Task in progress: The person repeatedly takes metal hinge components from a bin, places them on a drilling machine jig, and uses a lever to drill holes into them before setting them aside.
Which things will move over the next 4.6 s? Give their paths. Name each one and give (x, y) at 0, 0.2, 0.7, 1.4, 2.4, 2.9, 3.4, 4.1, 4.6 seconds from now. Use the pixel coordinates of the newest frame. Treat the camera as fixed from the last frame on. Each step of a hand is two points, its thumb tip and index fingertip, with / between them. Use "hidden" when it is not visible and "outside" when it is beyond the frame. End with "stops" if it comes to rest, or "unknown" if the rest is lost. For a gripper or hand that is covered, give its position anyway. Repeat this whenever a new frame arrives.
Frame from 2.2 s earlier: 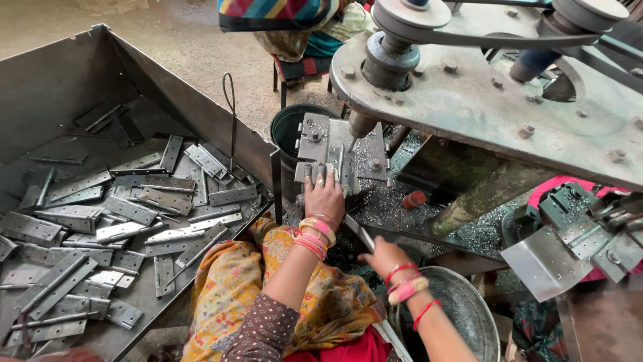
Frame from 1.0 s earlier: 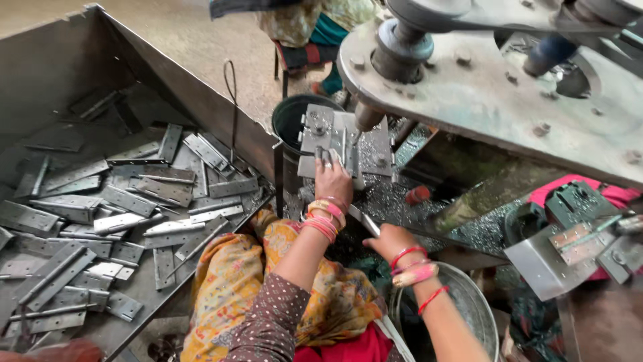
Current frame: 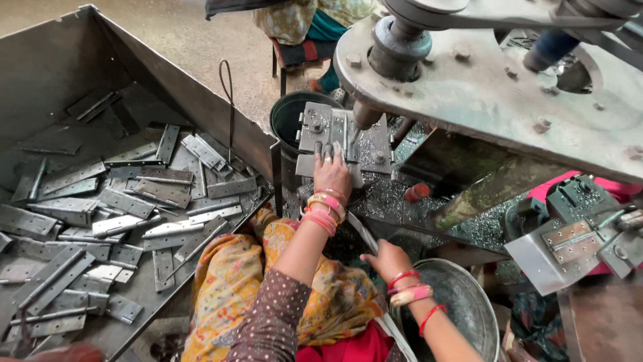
metal drill press lever: (364, 233) (366, 217) (369, 226) (375, 215) (372, 218) (365, 214) (370, 219) (371, 235) (367, 222)
steel hinge: (345, 135) (344, 136) (342, 124) stops
steel hinge: hidden hidden hidden hidden (156, 196) (292, 175) (346, 175) (348, 161) (343, 162)
left hand: (342, 175)/(339, 167) (340, 166)/(335, 156) (340, 163)/(339, 157) (190, 182)/(160, 177) (165, 205)/(148, 207) (282, 182)/(279, 159) (354, 203)/(340, 188) (352, 177)/(342, 171) (347, 177)/(338, 171)
right hand: (361, 259)/(380, 255) (364, 237)/(384, 235) (366, 246)/(385, 245) (388, 214)/(402, 206) (384, 221)/(393, 216) (375, 221)/(384, 216) (372, 221)/(381, 217) (366, 254)/(382, 243) (363, 241)/(382, 234)

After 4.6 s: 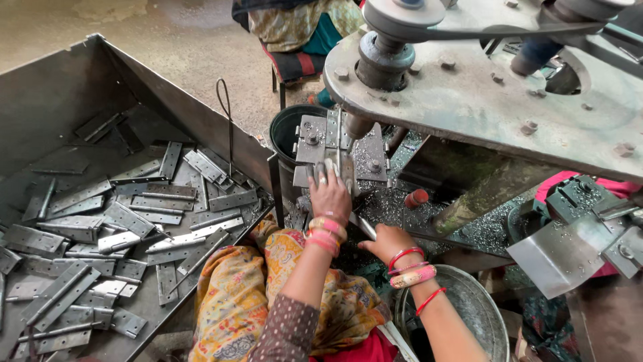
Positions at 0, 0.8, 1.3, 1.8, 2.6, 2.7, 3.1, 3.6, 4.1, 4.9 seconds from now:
metal drill press lever: (365, 226) (365, 232) (360, 248) (364, 228) (363, 239) (364, 234) (362, 243) (372, 224) (370, 224) (362, 226)
steel hinge: (339, 168) (339, 156) (340, 165) (340, 152) (341, 141) (341, 144) (341, 132) (349, 185) (349, 157) (339, 167)
left hand: (343, 183)/(335, 177) (340, 179)/(336, 173) (340, 183)/(337, 178) (342, 174)/(336, 168) (340, 179)/(339, 172) (338, 173)/(338, 169) (337, 160)/(336, 156) (345, 209)/(342, 192) (355, 176)/(353, 165) (345, 188)/(334, 173)
right hand: (361, 245)/(380, 237) (365, 257)/(382, 251) (363, 269)/(379, 266) (364, 251)/(382, 250) (363, 268)/(381, 264) (364, 257)/(383, 252) (363, 262)/(379, 262) (379, 204)/(398, 194) (383, 207)/(402, 197) (368, 223)/(387, 213)

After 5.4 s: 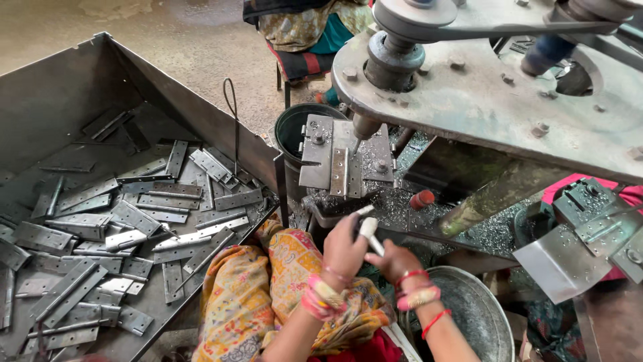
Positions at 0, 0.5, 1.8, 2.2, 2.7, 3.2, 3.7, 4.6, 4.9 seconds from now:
metal drill press lever: (374, 241) (367, 226) (365, 243) (367, 227) (386, 232) (391, 215) (364, 204) (368, 210) (378, 204)
steel hinge: (346, 171) (342, 155) (347, 144) (344, 135) (351, 124) stops
steel hinge: (68, 293) (68, 293) (68, 293) (68, 293) (68, 293) (67, 283) (119, 254) (330, 160) (368, 159)
left hand: (370, 224)/(361, 207) (345, 184)/(338, 177) (343, 177)/(341, 171) (340, 160)/(337, 153) (330, 208)/(327, 199) (124, 264)/(98, 258) (144, 270)/(121, 264) (311, 179)/(314, 160) (362, 193)/(345, 174)
right hand: (367, 254)/(383, 248) (367, 244)/(385, 244) (364, 265)/(384, 262) (368, 251)/(387, 251) (382, 244)/(399, 251) (406, 220)/(415, 218) (379, 208)/(388, 205) (375, 219)/(386, 217) (377, 214)/(391, 211)

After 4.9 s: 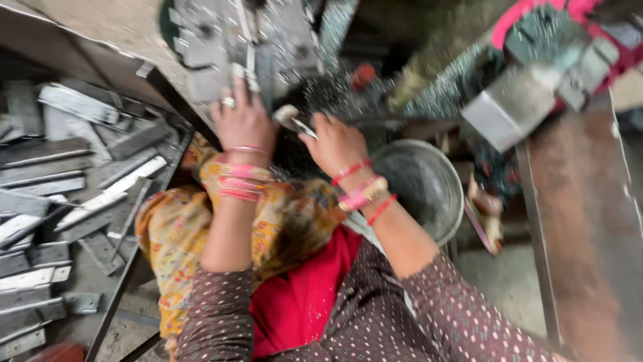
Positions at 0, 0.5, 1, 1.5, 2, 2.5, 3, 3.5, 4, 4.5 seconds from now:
metal drill press lever: (301, 126) (294, 125) (298, 136) (304, 135) (307, 148) (310, 152) (313, 159) (312, 142) stops
steel hinge: (249, 72) (260, 71) (251, 58) (250, 55) (249, 54) (246, 38) (247, 23) (273, 103) (258, 87) (268, 85)
left hand: (280, 115)/(252, 95) (265, 109)/(250, 95) (260, 102)/(249, 87) (271, 88)/(253, 85) (261, 96)/(251, 78) (258, 80)/(252, 75) (251, 69)/(251, 64) (271, 133)/(268, 115) (264, 88)/(260, 79) (277, 116)/(265, 99)
right hand: (303, 137)/(319, 130) (298, 140)/(317, 133) (305, 152)/(324, 147) (314, 162)/(330, 155) (316, 170)/(331, 162) (316, 174)/(330, 165) (319, 187)/(335, 179) (317, 128)/(346, 103) (320, 128)/(345, 107) (316, 137)/(337, 120)

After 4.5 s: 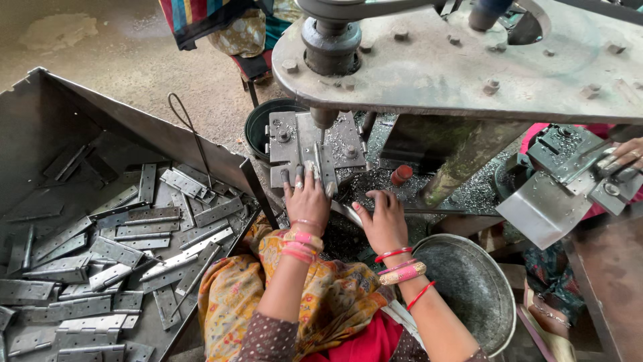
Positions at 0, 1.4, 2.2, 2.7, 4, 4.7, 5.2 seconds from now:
metal drill press lever: (348, 213) (343, 214) (349, 234) (358, 204) (353, 215) (344, 223) (350, 224)
steel hinge: (318, 166) (307, 139) (306, 128) stops
steel hinge: hidden hidden hidden hidden (112, 327) (299, 172) (309, 179)
left hand: (322, 189)/(314, 177) (312, 164)/(309, 159) (315, 158)/(314, 156) (157, 278)/(140, 273) (98, 358)/outside (315, 206)/(319, 185) (314, 221)/(330, 205)
right hand: (353, 207)/(370, 195) (348, 239)/(364, 234) (351, 253)/(368, 250) (368, 207)/(383, 202) (365, 219)/(377, 215) (351, 234)/(364, 231) (349, 236)/(367, 233)

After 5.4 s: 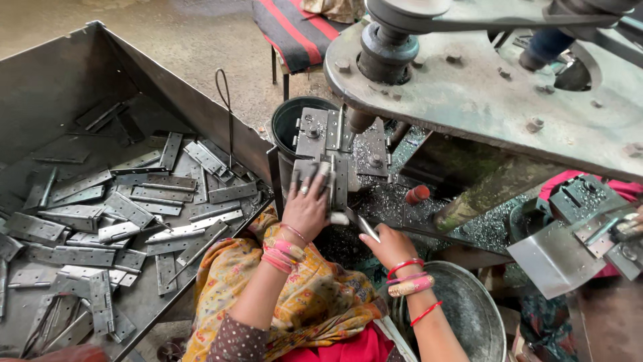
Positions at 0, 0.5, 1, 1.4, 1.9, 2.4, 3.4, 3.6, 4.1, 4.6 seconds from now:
metal drill press lever: (366, 227) (364, 227) (361, 241) (364, 220) (363, 228) (361, 229) (371, 221) (364, 222) (363, 218) (359, 237)
steel hinge: (330, 182) (339, 174) (340, 165) (340, 158) (339, 149) (340, 140) (348, 179) (340, 166) (331, 160) (341, 164)
left hand: (329, 213)/(331, 184) (332, 198)/(332, 185) (335, 186)/(334, 177) (342, 183)/(336, 173) (337, 175)/(336, 166) (336, 165)/(336, 160) (341, 200)/(342, 187) (349, 186)/(344, 179) (334, 182)/(317, 173) (346, 181)/(336, 175)
right hand: (362, 236)/(378, 239) (358, 243)/(380, 240) (362, 259)/(379, 256) (366, 241)/(383, 239) (363, 250)/(381, 249) (361, 251)/(379, 249) (375, 208)/(396, 200) (378, 207)/(397, 198) (375, 209)/(392, 204) (356, 267)/(374, 241)

